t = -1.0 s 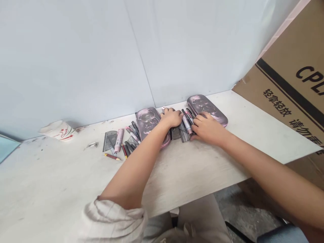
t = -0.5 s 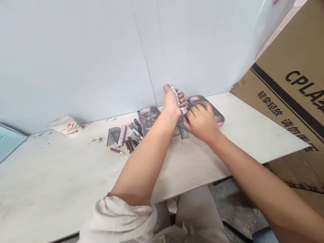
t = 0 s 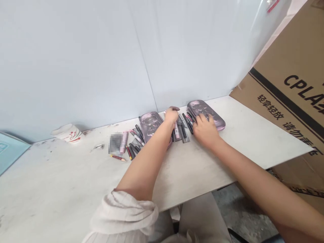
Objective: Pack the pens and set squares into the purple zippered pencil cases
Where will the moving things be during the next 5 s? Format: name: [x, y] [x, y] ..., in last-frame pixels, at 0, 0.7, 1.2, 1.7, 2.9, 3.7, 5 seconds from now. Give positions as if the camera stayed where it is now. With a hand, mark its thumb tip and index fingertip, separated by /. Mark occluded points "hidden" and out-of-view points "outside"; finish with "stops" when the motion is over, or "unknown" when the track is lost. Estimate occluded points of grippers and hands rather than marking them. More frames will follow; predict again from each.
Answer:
slim pink and white pen: hidden [192, 113] [196, 114] [198, 112] [201, 112] [200, 112] [198, 115]
left hand: [178, 114]/[180, 110] [188, 115]/[190, 113] [188, 116]/[189, 120] [188, 116]/[186, 120] [188, 116]/[189, 119] [186, 116]/[187, 118] [189, 117]/[188, 121]
right hand: [194, 128]/[194, 127] [196, 115]/[198, 114] [202, 111]/[202, 114] [204, 113]/[202, 110] [205, 112]/[204, 111] [207, 114]/[205, 111] [204, 113]/[204, 116]

